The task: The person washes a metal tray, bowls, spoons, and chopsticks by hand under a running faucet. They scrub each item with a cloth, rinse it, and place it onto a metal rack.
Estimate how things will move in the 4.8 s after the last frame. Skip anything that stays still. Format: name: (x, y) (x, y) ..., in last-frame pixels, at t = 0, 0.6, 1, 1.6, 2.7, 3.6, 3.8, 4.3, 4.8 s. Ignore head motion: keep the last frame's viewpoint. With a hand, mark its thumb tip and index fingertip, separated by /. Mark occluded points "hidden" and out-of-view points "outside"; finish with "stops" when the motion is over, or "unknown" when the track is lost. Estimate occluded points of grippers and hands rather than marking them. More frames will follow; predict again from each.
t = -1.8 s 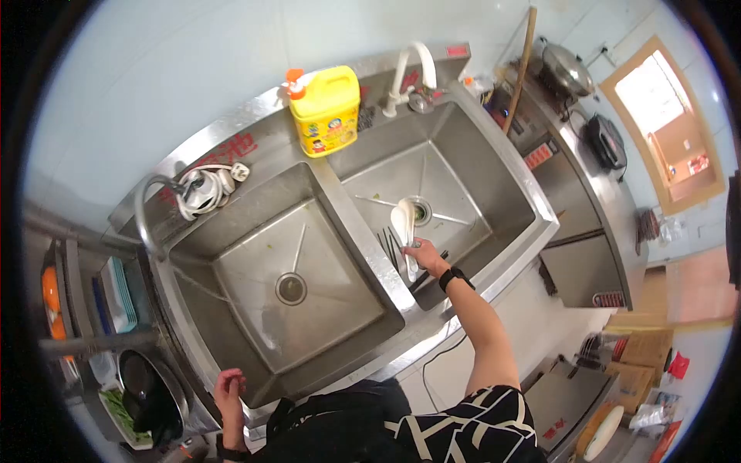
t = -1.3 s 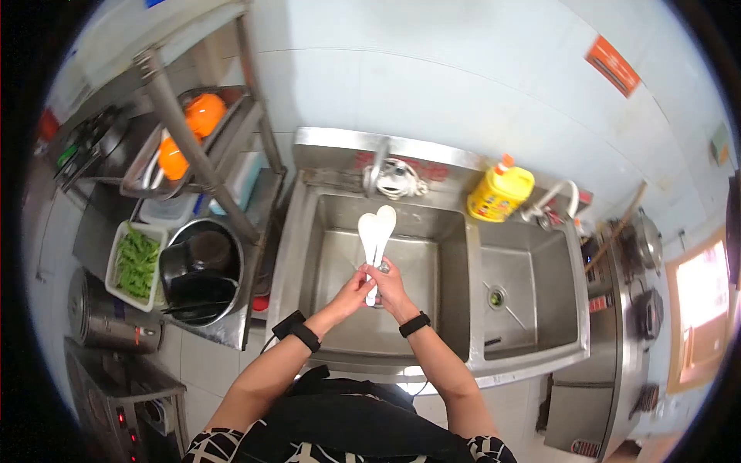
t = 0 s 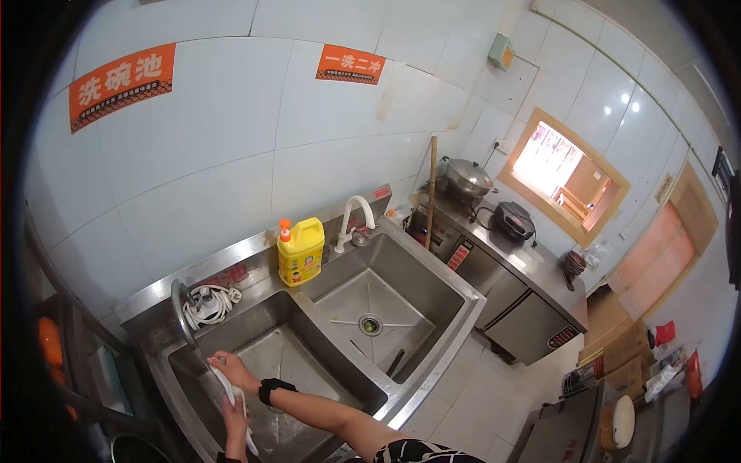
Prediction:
bunch of white spoons: (230, 395) (231, 391) (230, 390) (207, 377) (215, 373) (216, 384) (211, 384) (219, 376) (227, 382)
small gray scrubbing cloth: hidden (233, 364) hidden hidden (249, 387) (224, 364) (220, 373) (229, 369) (226, 356)
left hand: (237, 396)/(237, 398) (237, 404)/(237, 397) (244, 413)/(241, 407) (210, 375)/(212, 370) (217, 372)/(222, 365) (223, 393)/(231, 403) (223, 395)/(230, 407) (233, 401)/(239, 409) (238, 400)/(249, 406)
right hand: (212, 365)/(211, 358) (221, 363)/(221, 357) (219, 364)/(214, 359) (217, 388)/(209, 372) (238, 394)/(239, 390) (211, 363)/(213, 355) (208, 377)/(208, 369) (215, 374)/(216, 371) (214, 358)/(214, 352)

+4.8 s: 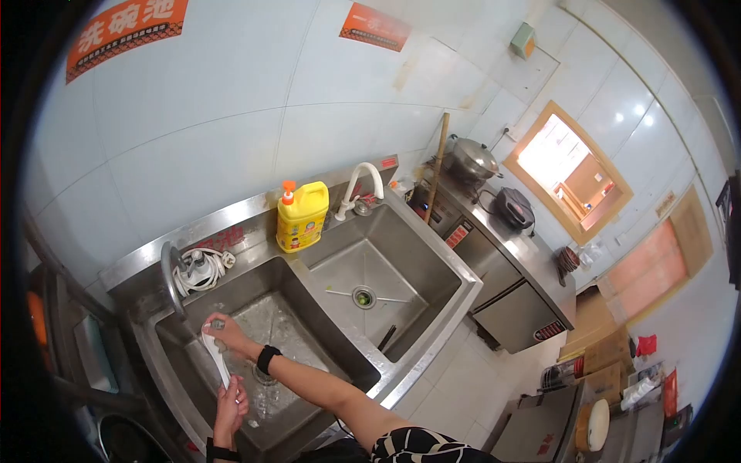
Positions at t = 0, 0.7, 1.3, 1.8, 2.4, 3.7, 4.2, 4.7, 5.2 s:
bunch of white spoons: (218, 357) (200, 343) (201, 356) (196, 325) hidden hidden hidden hidden hidden
small gray scrubbing cloth: (217, 328) (222, 360) (250, 384) (319, 391) (308, 402) hidden hidden (373, 345) (388, 325)
left hand: (229, 376)/(240, 383) (203, 346)/(215, 345) (200, 356)/(199, 346) (202, 327)/(197, 323) unknown
right hand: (204, 329)/(205, 323) (216, 369)/(215, 367) (244, 391)/(246, 392) (308, 390)/(310, 389) (297, 400)/(298, 399) (323, 417)/(321, 414) (308, 417)/(304, 409) (364, 342)/(366, 341) (388, 323)/(389, 323)

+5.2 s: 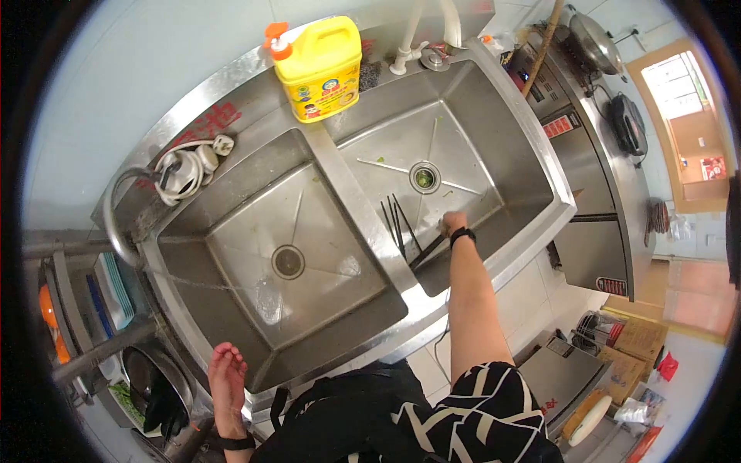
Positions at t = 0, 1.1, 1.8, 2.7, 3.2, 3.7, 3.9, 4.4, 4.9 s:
bunch of black chopsticks: (408, 236) (397, 241) (232, 327) (163, 357) (153, 343) (161, 338) (156, 334) (153, 324) (161, 312)
small gray scrubbing cloth: (445, 226) hidden (282, 292) (195, 299) (197, 314) (187, 283) (196, 305) (191, 296) (209, 301)
left hand: (227, 354)/(227, 347) (268, 321)/(271, 316) (232, 328)/(242, 318) (206, 345)/(219, 356) (197, 336)/(212, 327) (222, 346)/(221, 345) (216, 343)/(211, 342) (201, 320)/(218, 321) (214, 314)/(223, 311)
right hand: (446, 223)/(447, 224) (389, 252)/(390, 244) (265, 262)/(266, 264) (183, 284)/(185, 284) (189, 318)/(190, 309) (176, 282)/(180, 261) (187, 301)/(185, 280) (180, 291)/(183, 284) (201, 302)/(203, 292)

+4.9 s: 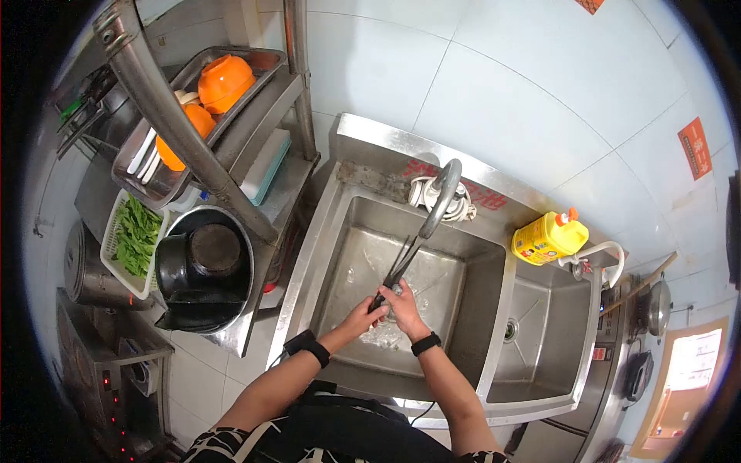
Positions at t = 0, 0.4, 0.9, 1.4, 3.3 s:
bunch of black chopsticks: (395, 273) (411, 255) (410, 255) (389, 293) hidden
small gray scrubbing cloth: (394, 294) (485, 247) (492, 227) (497, 233) (497, 233)
left hand: (386, 305)/(383, 307) (413, 270)/(413, 278) (410, 265)/(414, 275) (374, 327)/(367, 322) unknown
right hand: (384, 287)/(387, 281) (493, 237)/(488, 237) (493, 234)/(500, 221) (469, 225)/(458, 210) unknown

